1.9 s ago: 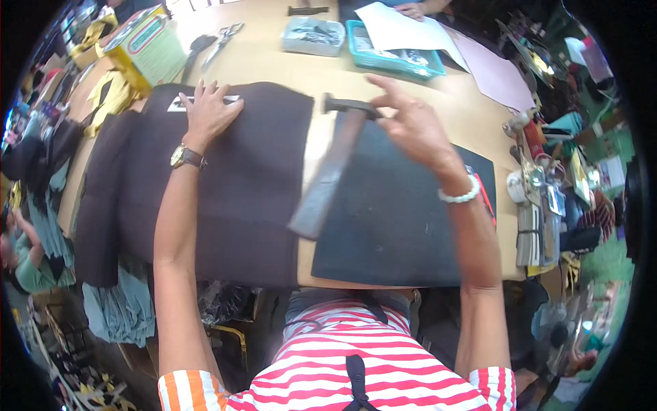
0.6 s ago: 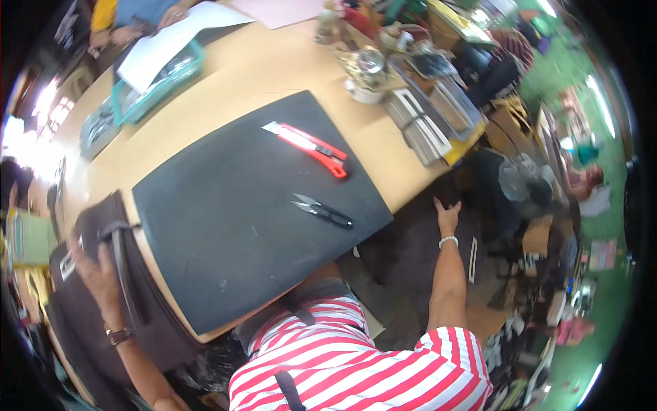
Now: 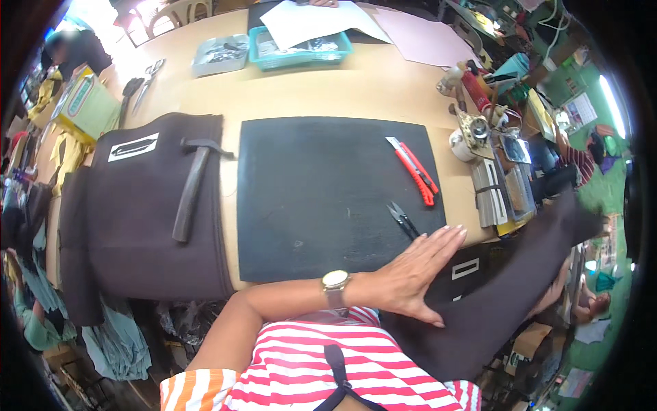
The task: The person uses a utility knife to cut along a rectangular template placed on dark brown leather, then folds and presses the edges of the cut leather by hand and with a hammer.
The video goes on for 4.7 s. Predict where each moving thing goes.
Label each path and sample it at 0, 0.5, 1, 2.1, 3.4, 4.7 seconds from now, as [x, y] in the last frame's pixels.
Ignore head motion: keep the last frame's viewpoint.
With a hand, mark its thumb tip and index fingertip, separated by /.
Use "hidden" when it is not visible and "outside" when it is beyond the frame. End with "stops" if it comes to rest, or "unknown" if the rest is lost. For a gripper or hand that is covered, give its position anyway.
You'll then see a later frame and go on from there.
dark brown leather piece with white rectangular template: [503, 298] [234, 141] [235, 209] [233, 199] [282, 222] [272, 216]
red utility knife: [415, 170] [415, 170] [415, 170] [415, 170] [415, 170] [332, 191]
left hand: [437, 321]/[460, 231] [192, 222]/[190, 200] [171, 273]/[164, 255] [296, 184]/[271, 149] [373, 278]/[371, 235] [323, 211]/[286, 156]
right hand: [549, 267]/[540, 248] [189, 157]/[181, 130] [309, 151]/[347, 109] [287, 111]/[286, 91] [432, 224]/[436, 218] [350, 210]/[342, 177]

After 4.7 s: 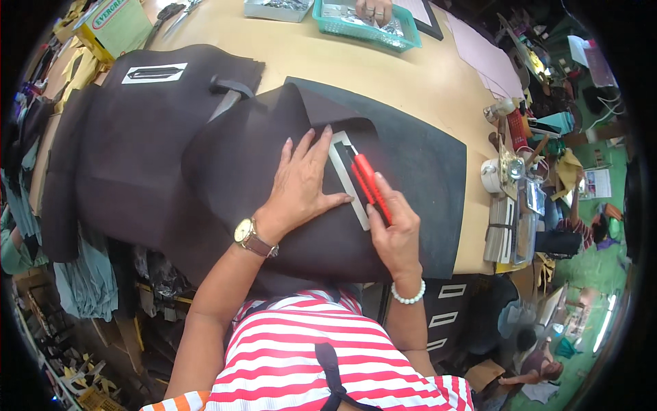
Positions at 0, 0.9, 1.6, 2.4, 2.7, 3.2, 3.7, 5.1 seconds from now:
dark brown leather piece with white rectangular template: [287, 185] [290, 184] [290, 184] [290, 184] [290, 184] [290, 184] [302, 183] [323, 218]
red utility knife: [368, 182] [357, 172] [368, 173] [392, 230] [391, 231] [449, 183] [452, 189] [452, 189]
black thread snips: [430, 242] [430, 242] [430, 242] [430, 242] [430, 242] [430, 242] [404, 241] [368, 232]
left hand: [348, 198]/[327, 128] [350, 203]/[331, 132] [355, 203]/[330, 130] [347, 204]/[325, 129] [347, 203]/[325, 130] [251, 131]/[235, 92] [257, 106]/[256, 111] [345, 184]/[345, 179]
right hand: [378, 206]/[383, 171] [372, 205]/[368, 165] [381, 188]/[369, 164] [405, 261]/[394, 222] [401, 262]/[400, 225] [448, 193]/[456, 190] [401, 252]/[408, 238] [373, 216]/[372, 216]

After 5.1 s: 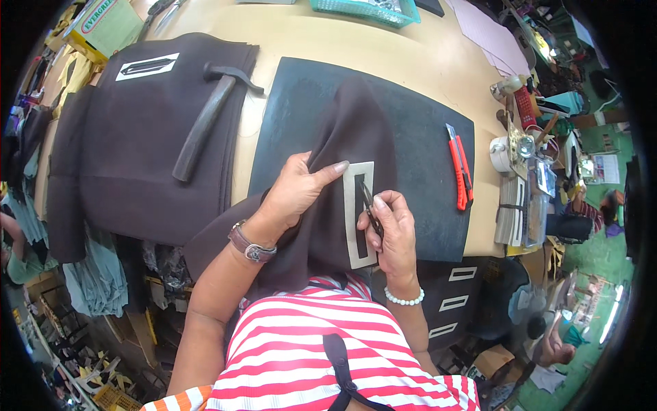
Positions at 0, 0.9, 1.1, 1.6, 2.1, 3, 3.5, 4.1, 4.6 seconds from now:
dark brown leather piece with white rectangular template: [328, 200] [331, 209] [328, 211] [338, 194] [337, 196] [345, 202] [333, 221] [257, 219] [89, 178]
black thread snips: [373, 214] [371, 217] [369, 217] [371, 219] [376, 219] [386, 234] [435, 179] [382, 238] [430, 205]
left hand: [347, 164]/[348, 159] [353, 180]/[357, 173] [347, 182]/[348, 178] [352, 180]/[354, 179] [353, 187]/[356, 184] [374, 199]/[379, 193] [369, 189]/[378, 181] [310, 209]/[311, 187] [49, 89]/[54, 82]
right hand: [378, 197]/[377, 197] [375, 204]/[379, 203] [371, 204]/[376, 203] [376, 213]/[376, 218] [379, 211]/[383, 215] [391, 218]/[388, 205] [415, 175]/[407, 173] [371, 235]/[369, 222] [421, 203]/[422, 189]

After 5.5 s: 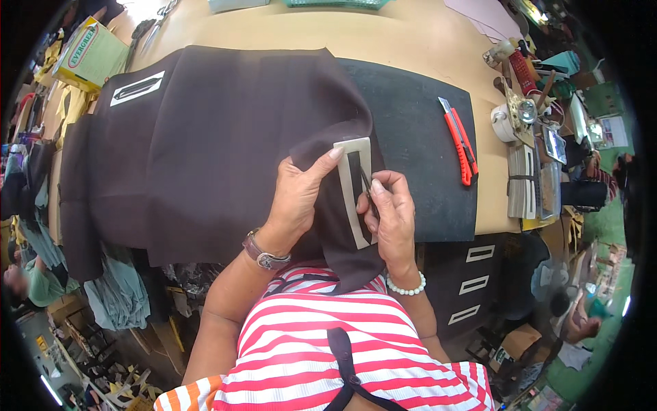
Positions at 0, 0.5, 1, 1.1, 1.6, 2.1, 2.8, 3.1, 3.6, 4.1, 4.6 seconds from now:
dark brown leather piece with white rectangular template: [262, 159] [262, 162] [265, 161] [267, 161] [268, 162] [269, 164] [281, 168] [283, 168] [283, 166] [282, 168] [272, 163]
black thread snips: [370, 193] [374, 197] [378, 205] [379, 201] [380, 213] [381, 208] [375, 212] [373, 216] [376, 213] [437, 193] [438, 194]
left hand: [337, 150]/[338, 143] [348, 165]/[350, 161] [350, 166]/[352, 164] [351, 172]/[353, 168] [351, 174]/[357, 166] [356, 180]/[360, 171] [355, 175]/[358, 176] [359, 187]/[364, 179] [357, 188]/[364, 176] [352, 170]/[357, 164] [354, 173]/[359, 165]
right hand: [376, 180]/[372, 178] [379, 178]/[382, 177] [386, 193]/[389, 193] [386, 188]/[390, 188] [387, 201]/[392, 202] [383, 195]/[392, 195] [386, 207]/[381, 209] [385, 204]/[382, 206] [384, 207]/[385, 207] [434, 191]/[442, 184] [379, 186]/[376, 175]

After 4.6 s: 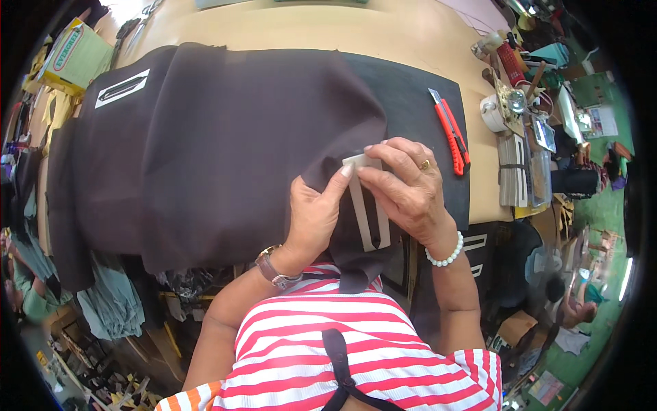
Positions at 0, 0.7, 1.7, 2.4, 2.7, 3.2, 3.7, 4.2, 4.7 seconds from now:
dark brown leather piece with white rectangular template: [262, 159] [257, 154] [260, 156] [267, 156] [266, 158] [261, 160] [255, 156] [251, 156] [244, 164]
left hand: [345, 166]/[350, 158] [334, 151]/[342, 143] [329, 189]/[336, 174] [311, 191]/[318, 184] [312, 192]/[319, 185] [289, 186]/[288, 178] [281, 184]/[277, 172] [268, 181]/[261, 162] [264, 192]/[262, 170]
right hand: [372, 179]/[368, 167] [366, 169]/[368, 151] [354, 188]/[355, 154] [372, 208]/[374, 179] [366, 186]/[380, 148] [345, 189]/[366, 142] [300, 179]/[306, 130] [290, 174]/[287, 127] [297, 163]/[308, 90]

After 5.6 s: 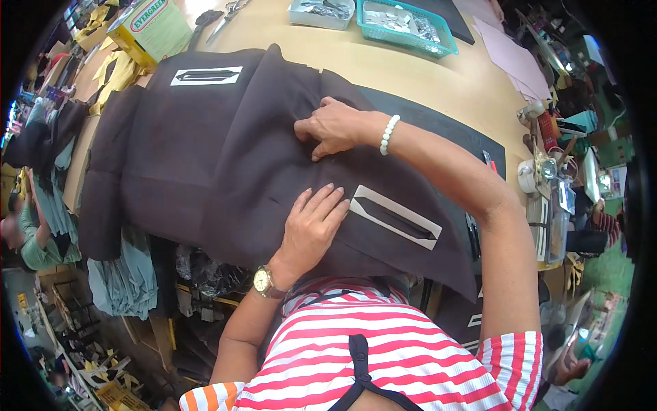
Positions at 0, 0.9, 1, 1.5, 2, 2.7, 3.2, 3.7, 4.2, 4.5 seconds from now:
dark brown leather piece with white rectangular template: [318, 185] [317, 154] [331, 160] [374, 192] [369, 192] [367, 188] [365, 188] [360, 188] stops
left hand: [341, 217]/[346, 202] [320, 201]/[279, 162] [330, 205]/[302, 164] [261, 164]/[254, 128] [381, 207]/[385, 195] [386, 208]/[386, 196] [378, 212]/[381, 204] [341, 221]/[339, 213] [338, 221]/[331, 212] [338, 224]/[331, 208]
right hand: [320, 161]/[310, 141] [385, 21]/[391, 29] [448, 43]/[456, 49] [489, 190]/[493, 187] [415, 205]/[417, 192] [408, 211]/[409, 190] [410, 194]/[417, 174] [390, 201]/[402, 162] [384, 203]/[392, 165] [342, 209]/[343, 173]

